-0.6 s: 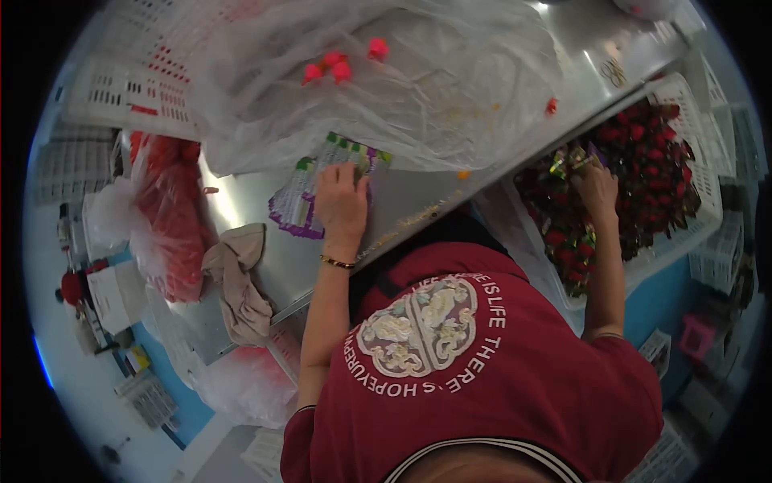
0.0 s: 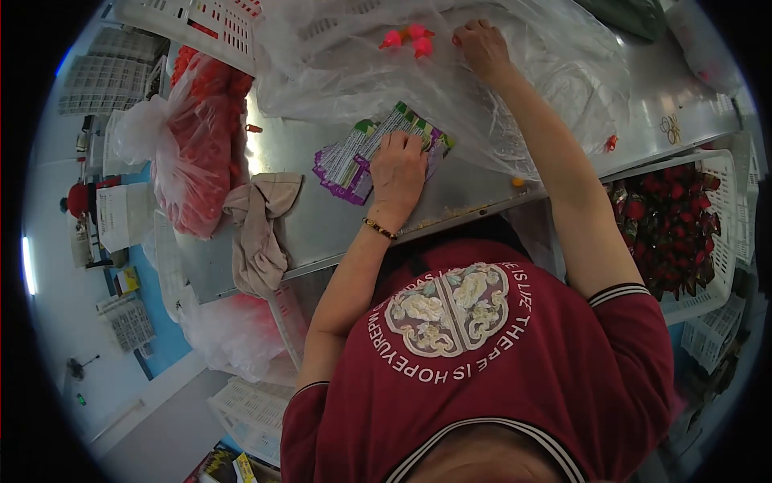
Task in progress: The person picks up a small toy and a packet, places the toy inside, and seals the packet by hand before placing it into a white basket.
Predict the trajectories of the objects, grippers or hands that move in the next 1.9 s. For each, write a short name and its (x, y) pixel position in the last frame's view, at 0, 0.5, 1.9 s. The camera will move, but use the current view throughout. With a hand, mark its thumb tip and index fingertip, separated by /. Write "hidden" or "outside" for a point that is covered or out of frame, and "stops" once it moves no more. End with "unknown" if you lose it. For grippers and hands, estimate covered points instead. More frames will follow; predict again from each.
pink and orange small toy: (457, 40) (461, 115) (432, 135)
left hand: (426, 156)/(419, 146) (431, 142)/(428, 131) (406, 140)/(406, 139)
right hand: (468, 46)/(459, 35) (464, 108)/(463, 102) (447, 141)/(446, 147)

